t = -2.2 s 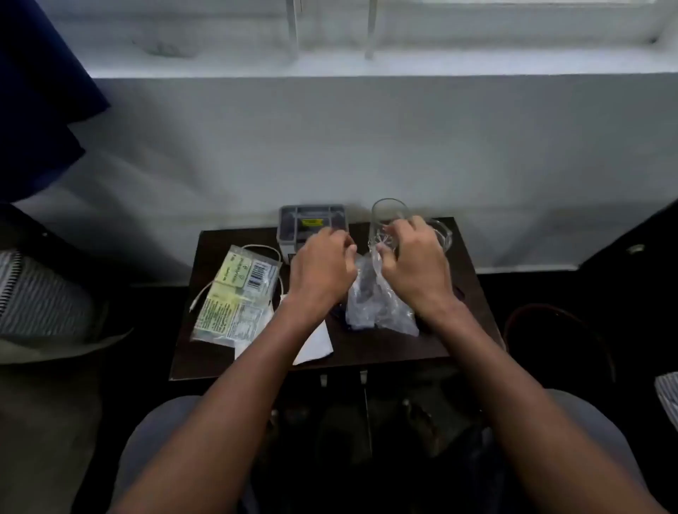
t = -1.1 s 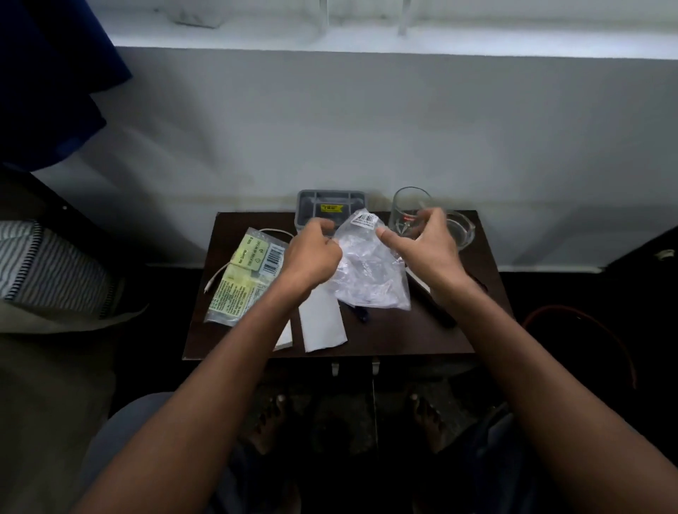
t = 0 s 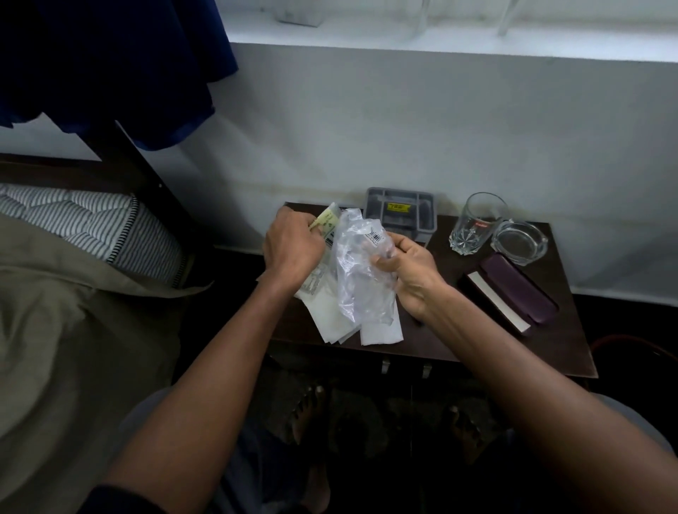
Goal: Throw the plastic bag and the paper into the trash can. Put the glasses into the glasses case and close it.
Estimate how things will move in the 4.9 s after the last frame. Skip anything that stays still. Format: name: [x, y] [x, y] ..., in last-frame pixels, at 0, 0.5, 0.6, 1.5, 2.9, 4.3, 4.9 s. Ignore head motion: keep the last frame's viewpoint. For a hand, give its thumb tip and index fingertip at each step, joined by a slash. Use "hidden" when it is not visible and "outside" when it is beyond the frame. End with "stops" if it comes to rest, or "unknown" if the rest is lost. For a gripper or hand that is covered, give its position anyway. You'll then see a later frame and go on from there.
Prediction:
clear plastic bag: [363, 265] [393, 235] [388, 238] [504, 252] [669, 403] outside hidden
yellow-green printed wrapper: [321, 249] [349, 263] [354, 266] [450, 248] hidden hidden hidden
left hand: [317, 224]/[321, 230] [345, 227]/[360, 231] [349, 229]/[368, 229] [478, 233]/[466, 210] [642, 404]/[657, 376] [442, 265]/[455, 262] [375, 270]/[383, 266]
right hand: [368, 262]/[373, 240] [390, 206]/[385, 205] [385, 223]/[395, 211] [493, 248]/[499, 227] [665, 418]/outside [453, 268]/[453, 269] [395, 277]/[388, 271]

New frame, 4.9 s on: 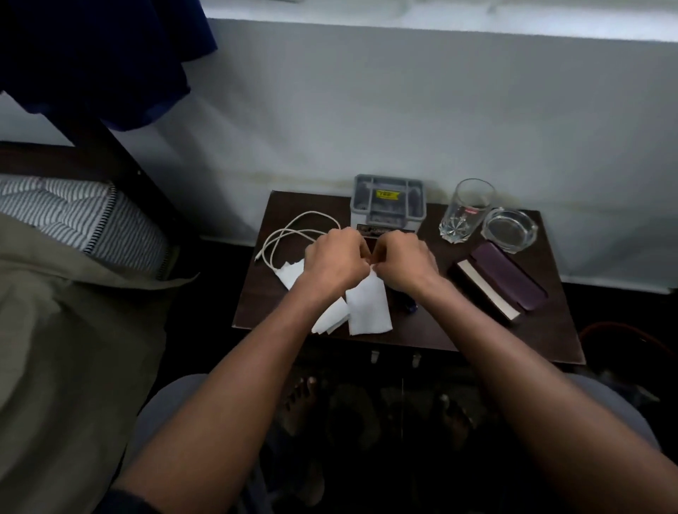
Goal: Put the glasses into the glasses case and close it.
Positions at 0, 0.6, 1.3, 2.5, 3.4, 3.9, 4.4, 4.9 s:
dark blue glasses: [407, 303] [407, 303] [407, 303] [398, 291] [450, 268] [435, 279] [437, 278] [441, 282]
purple glasses case: [499, 283] [499, 283] [494, 286] [447, 278] [451, 278] [439, 269] [442, 267] [446, 271]
left hand: [363, 258]/[371, 254] [403, 259]/[409, 259] [471, 281]/[467, 269] [381, 282]/[402, 256] [431, 250]/[425, 231] [405, 277]/[412, 259] [413, 285]/[415, 239] [409, 283]/[415, 245]
right hand: [383, 266]/[377, 259] [427, 259]/[425, 258] [511, 286]/[516, 264] [470, 260]/[458, 238] [458, 269]/[446, 267] [456, 294]/[443, 265] [464, 290]/[444, 266] [462, 282]/[453, 272]

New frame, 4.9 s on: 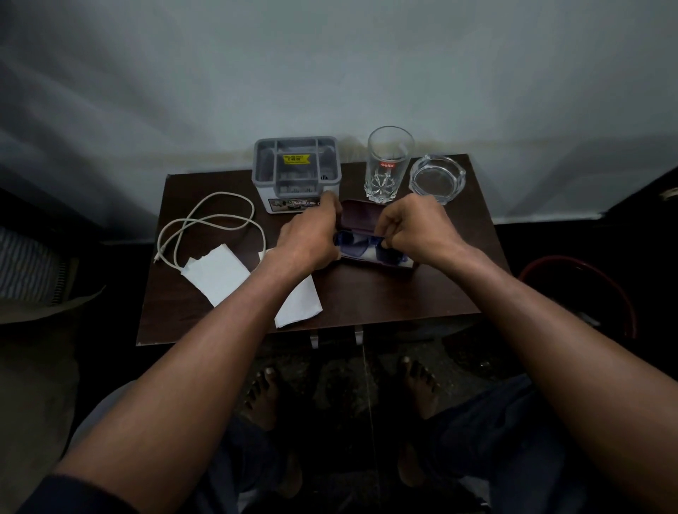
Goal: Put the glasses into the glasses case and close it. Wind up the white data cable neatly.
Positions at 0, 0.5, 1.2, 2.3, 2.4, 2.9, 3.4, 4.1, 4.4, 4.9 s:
purple glasses case: [372, 236] [374, 242] [366, 237] [358, 252] [366, 257] [374, 254] stops
white data cable: [210, 224] [210, 224] [210, 224] [210, 224] [210, 224] [210, 224] [205, 223] [200, 213] [198, 186] [161, 167]
white paper napkin: [218, 274] [218, 274] [218, 274] [218, 274] [218, 274] [216, 300] [207, 315] [164, 316] stops
left hand: [336, 256]/[336, 213] [348, 276]/[354, 198] [360, 248]/[357, 226] [292, 265]/[295, 254] [280, 273]/[279, 262] [208, 268]/[211, 247] [231, 275]/[231, 264] [220, 262]/[227, 248] [202, 217]/[179, 203] [109, 162]/[109, 151]
right hand: [392, 246]/[379, 237] [401, 235]/[386, 209] [380, 253]/[375, 236] [344, 257]/[339, 221] [347, 254]/[353, 224] [276, 294]/[277, 254] [272, 259]/[253, 249] [230, 195]/[222, 195] [209, 159]/[202, 158] [203, 154]/[195, 172]

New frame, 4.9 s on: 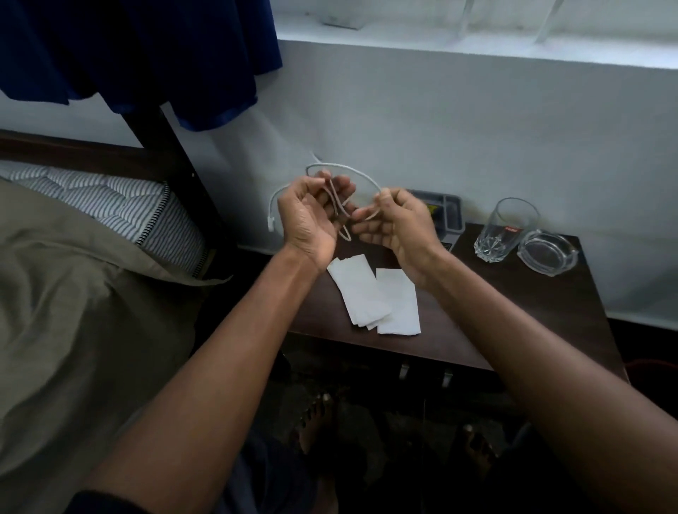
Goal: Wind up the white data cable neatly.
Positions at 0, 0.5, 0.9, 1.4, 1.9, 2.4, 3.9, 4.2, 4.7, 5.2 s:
white data cable: [337, 194] [379, 286] [395, 365] [392, 375] [403, 341] [435, 335] [436, 285] [439, 237] [410, 280] [423, 248]
left hand: [327, 184]/[334, 177] [402, 256]/[390, 273] [425, 345]/[420, 371] [448, 321]/[431, 352] [409, 253]/[389, 276] [423, 229]/[425, 251] [434, 269]/[437, 297] [446, 217]/[453, 230] [417, 263]/[424, 293] [431, 213]/[437, 239]
right hand: [384, 191]/[373, 203] [386, 230]/[367, 222] [416, 252]/[395, 306] [417, 287]/[411, 328] [412, 289]/[397, 299] [430, 255]/[428, 277] [448, 279]/[449, 291] [439, 261]/[442, 284] [454, 256]/[458, 268] [420, 276]/[429, 308]

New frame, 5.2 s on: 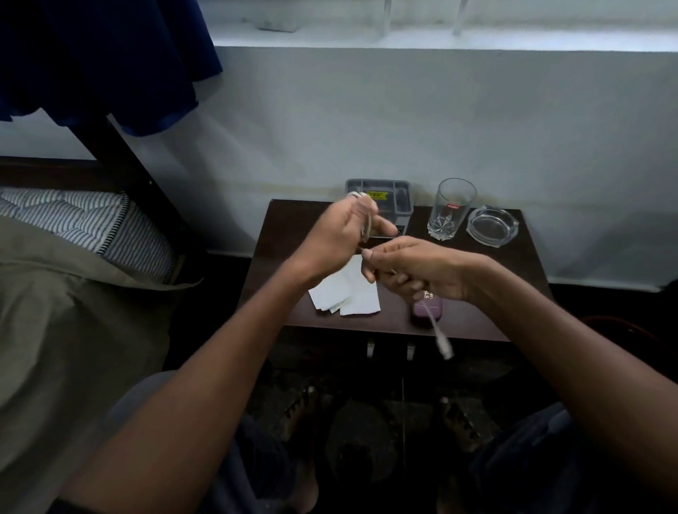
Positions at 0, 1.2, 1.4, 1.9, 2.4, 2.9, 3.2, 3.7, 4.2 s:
white data cable: [366, 228] [365, 234] [368, 239] [375, 232] [372, 231] [361, 239] [356, 231] [363, 214] [366, 221]
left hand: [366, 195]/[375, 218] [354, 211]/[361, 230] [360, 214]/[371, 227] [364, 205]/[367, 217] [365, 215]/[358, 216] [345, 211]/[353, 192] [332, 217]/[347, 212] [345, 193]/[348, 194] [358, 192]/[357, 203]
right hand: [362, 252]/[372, 281] [388, 211]/[387, 233] [391, 218]/[382, 230] [393, 214]/[382, 215] [367, 229]/[373, 219] [385, 261]/[369, 228] [420, 237]/[392, 226] [381, 234]/[366, 214] [368, 217]/[363, 207]

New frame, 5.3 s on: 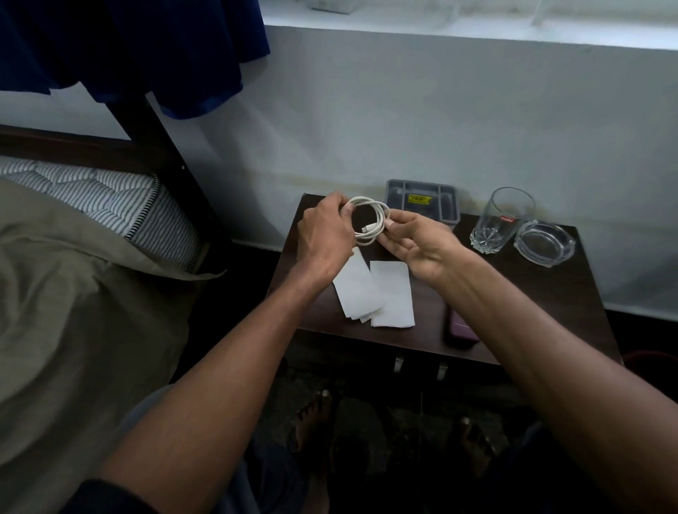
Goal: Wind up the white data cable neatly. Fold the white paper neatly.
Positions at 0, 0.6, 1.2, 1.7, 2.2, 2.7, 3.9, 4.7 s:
white data cable: [366, 220] [379, 227] [354, 217] [355, 213] [355, 213] [355, 213] [355, 213] hidden
white paper napkin: [356, 286] [356, 286] [356, 286] [356, 286] [360, 284] [377, 262] [388, 274] [399, 211]
white paper napkin: [392, 295] [392, 295] [392, 295] [392, 295] [392, 295] [392, 295] [371, 263] [397, 218]
left hand: [349, 199]/[350, 209] [367, 206]/[365, 216] [347, 218]/[351, 221] [340, 223]/[330, 213] [332, 269]/[335, 257] [359, 228]/[361, 225] [372, 259]/[375, 256] [390, 207]/[386, 196]
right hand: [384, 230]/[381, 217] [390, 232]/[384, 227] [373, 240]/[374, 231] [371, 242]/[363, 227] [392, 281]/[379, 274] [368, 254]/[373, 244] [387, 245]/[384, 240] [415, 176]/[398, 194]

